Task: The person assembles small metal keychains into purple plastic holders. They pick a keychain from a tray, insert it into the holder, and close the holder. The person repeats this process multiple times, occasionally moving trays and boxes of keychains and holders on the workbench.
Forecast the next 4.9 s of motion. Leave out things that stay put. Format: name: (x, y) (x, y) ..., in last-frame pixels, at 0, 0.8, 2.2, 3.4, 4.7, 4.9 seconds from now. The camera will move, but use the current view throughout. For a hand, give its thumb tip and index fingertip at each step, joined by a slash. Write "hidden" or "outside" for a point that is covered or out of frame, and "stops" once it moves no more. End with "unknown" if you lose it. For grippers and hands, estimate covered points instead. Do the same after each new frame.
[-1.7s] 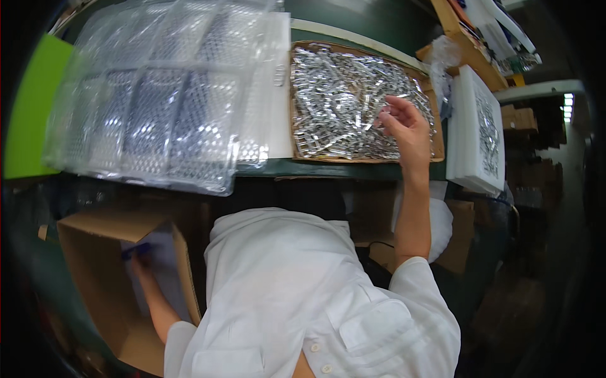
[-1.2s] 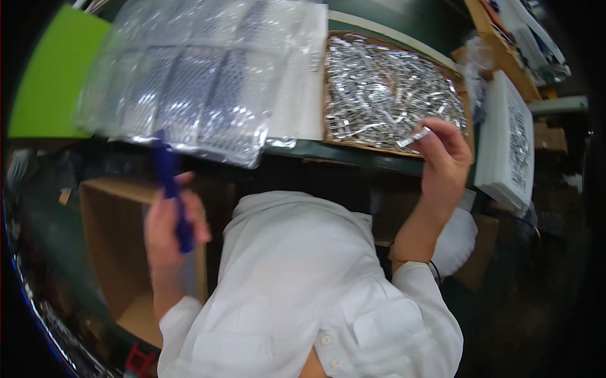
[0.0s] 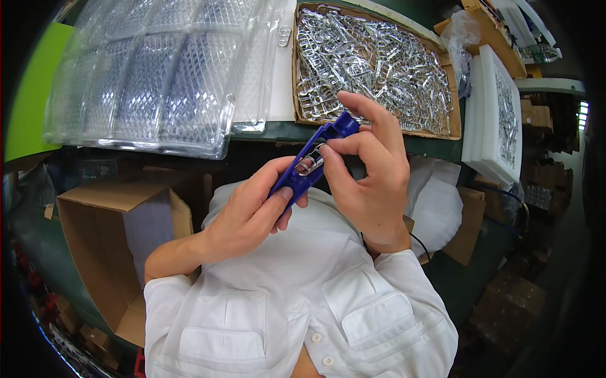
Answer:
purple plastic holder: (308, 163) (312, 151) (317, 170) outside outside outside
small silver metal keychain: (311, 161) (315, 160) (332, 164) outside hidden hidden
white foam packing sheet: (149, 227) (149, 227) (149, 227) (149, 227) (149, 229) (118, 253)
left hand: (286, 191)/(304, 161) (303, 162)/(304, 161) (301, 196)/(303, 149) outside (143, 255)/(140, 253) (99, 285)/(93, 282)
right hand: (329, 148)/(339, 147) (321, 150)/(336, 131) (371, 157)/(361, 111) (404, 137)/(408, 107) (295, 165)/(286, 144) (290, 177)/(280, 152)

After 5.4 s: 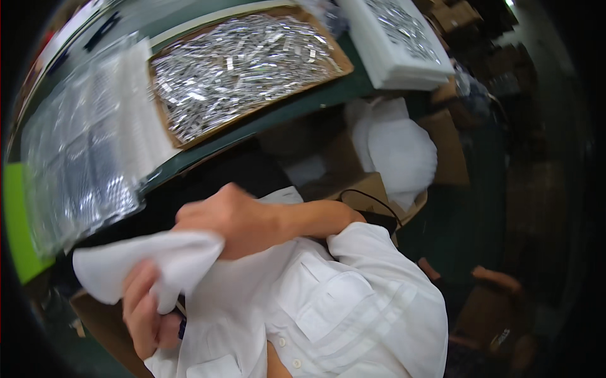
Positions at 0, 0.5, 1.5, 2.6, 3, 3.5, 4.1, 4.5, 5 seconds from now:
white foam packing sheet: (151, 260) (416, 149) (385, 132) (386, 148) stops
purple plastic holder: hidden hidden hidden (153, 325) (149, 317) (243, 269) (207, 202) (209, 203) (211, 187)
small silver metal keychain: hidden hidden hidden (195, 108) (217, 78) (264, 122) (204, 191) (203, 197) (212, 192)
left hand: (161, 323)/(130, 301) (123, 322)/(118, 321) (164, 285)/(158, 285) (142, 324)/(138, 318) (128, 323)/(118, 312) (255, 273)/(268, 255) (212, 218)/(207, 180) (215, 220)/(216, 180) (216, 204)/(220, 178)
right hand: (203, 257)/(183, 236) (429, 164)/(430, 161) (390, 143)/(392, 140) (201, 107)/(197, 103) (220, 70)/(220, 65) (273, 109)/(273, 97) (214, 176)/(209, 165) (211, 181)/(210, 176) (217, 180)/(218, 174)

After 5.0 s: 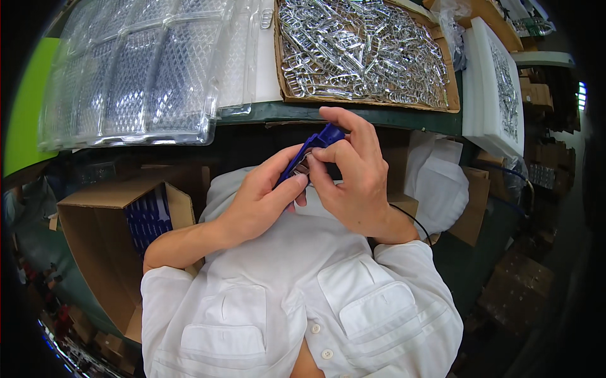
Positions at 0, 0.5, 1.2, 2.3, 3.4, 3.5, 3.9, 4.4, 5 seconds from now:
small silver metal keychain: (304, 164) (305, 155) (306, 147) (326, 137) hidden hidden hidden hidden hidden
purple plastic holder: hidden hidden hidden hidden hidden hidden (169, 201) (155, 211) (178, 224)
small silver metal keychain: hidden hidden hidden hidden hidden hidden hidden (386, 39) (241, 225)
left hand: (301, 179)/(314, 152) (301, 154)/(307, 157) (283, 185)/(292, 145) (299, 179)/(312, 147) (97, 229)/(93, 224) (127, 244)/(125, 240) (177, 208)/(170, 203) (160, 217)/(154, 213) (160, 229)/(151, 216)
right hand: (317, 155)/(327, 152) (309, 145)/(317, 129) (333, 158)/(330, 112) (353, 135)/(341, 86) (364, 48)/(357, 34) (361, 49)/(354, 37) (360, 42)/(351, 27) (389, 44)/(390, 37) (254, 227)/(240, 220)

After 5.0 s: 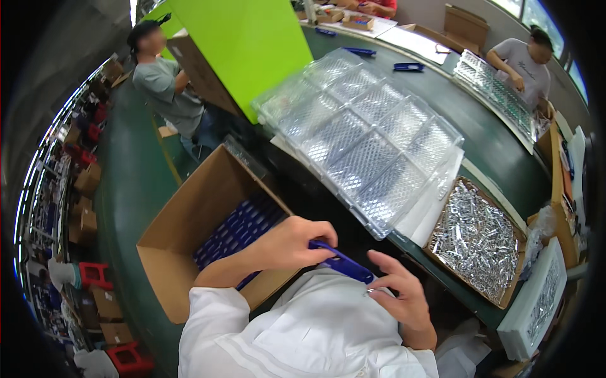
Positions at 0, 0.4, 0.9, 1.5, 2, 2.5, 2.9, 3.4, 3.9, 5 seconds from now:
purple plastic holder: (341, 262) (410, 266) (413, 262) (415, 277) (415, 276) (423, 276) (421, 270) (420, 284) (428, 287) (430, 292)
small silver metal keychain: (369, 290) (406, 279) (425, 286) (422, 273) (416, 274) (420, 277) (418, 271) (425, 284) (434, 287) (431, 294)
left hand: (327, 254)/(328, 244) (402, 271)/(412, 260) (411, 250)/(420, 255) (401, 284)/(418, 274) (400, 282)/(415, 275) (414, 279)/(412, 282) (415, 273)/(409, 280) (407, 281)/(418, 285) (407, 294)/(432, 272) (403, 304)/(425, 292)
right hand: (373, 296)/(373, 287) (403, 283)/(409, 279) (425, 287)/(434, 280) (432, 275)/(439, 271) (428, 274)/(433, 274) (428, 274)/(437, 268) (427, 270)/(436, 265) (436, 282)/(446, 268) (437, 289)/(458, 267) (442, 292)/(454, 272)

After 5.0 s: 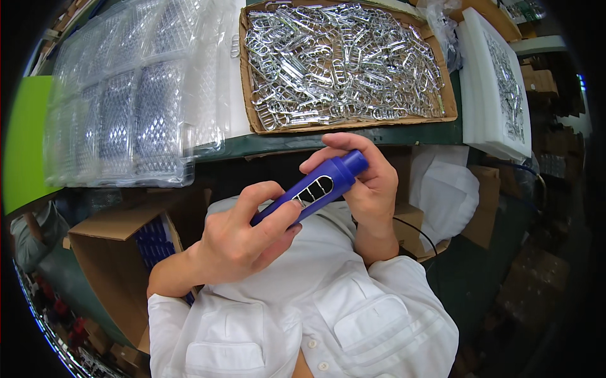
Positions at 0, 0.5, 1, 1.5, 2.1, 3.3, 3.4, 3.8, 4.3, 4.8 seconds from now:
purple plastic holder: (311, 191) (306, 199) (298, 190) (300, 185) (302, 183) (306, 180) (308, 179) (309, 156) (316, 165) (305, 160)
small silver metal keychain: (313, 192) (315, 196) (309, 190) (303, 194) (298, 193) (310, 189) (311, 190) (311, 163) (315, 174) (298, 171)
left hand: (288, 228)/(294, 205) (283, 237)/(279, 178) (280, 229)/(278, 178) (286, 209)/(292, 192) (283, 203)/(296, 192) (294, 203)/(296, 162) (298, 200)/(297, 156) (301, 178)/(302, 149) (303, 182)/(306, 168) (287, 177)/(296, 163)
right hand: (333, 171)/(325, 137) (337, 167)/(336, 143) (329, 169)/(318, 113) (313, 190)/(312, 130) (310, 194)/(307, 138) (304, 194)/(303, 142) (304, 194)/(306, 143) (306, 168)/(311, 123) (309, 178)/(312, 134) (298, 174)/(303, 133)

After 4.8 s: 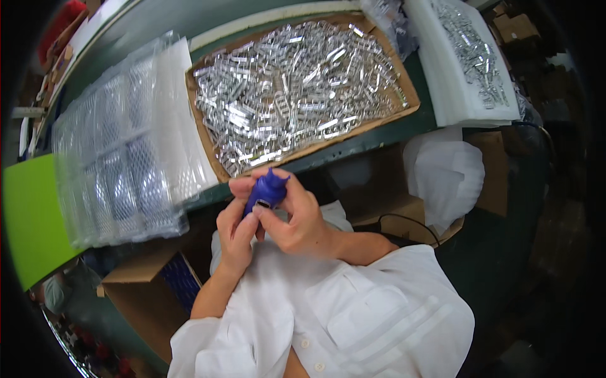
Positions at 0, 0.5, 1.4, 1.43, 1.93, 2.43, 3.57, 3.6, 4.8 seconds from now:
purple plastic holder: (266, 195) (276, 189) (280, 167) (278, 165) (301, 192) (317, 204) (280, 194) (276, 195) (274, 211)
small silver metal keychain: (262, 205) (280, 192) (290, 190) (290, 190) (296, 189) (316, 201) hidden hidden hidden
small silver metal keychain: hidden hidden (336, 163) (362, 156) hidden hidden hidden hidden hidden
left hand: (255, 212)/(263, 197) (270, 201)/(266, 184) (266, 161)/(291, 152) (263, 158)/(291, 151) (286, 190)/(296, 182) (313, 202)/(321, 195) (279, 189)/(286, 163) (274, 190)/(283, 166) (280, 203)/(303, 191)
right hand: (261, 209)/(257, 174) (272, 194)/(270, 166) (355, 158)/(362, 143) (374, 148)/(383, 135) (435, 117)/(441, 93) (347, 187)/(319, 153) (294, 175)/(271, 146) (289, 177)/(267, 148) (296, 197)/(293, 158)

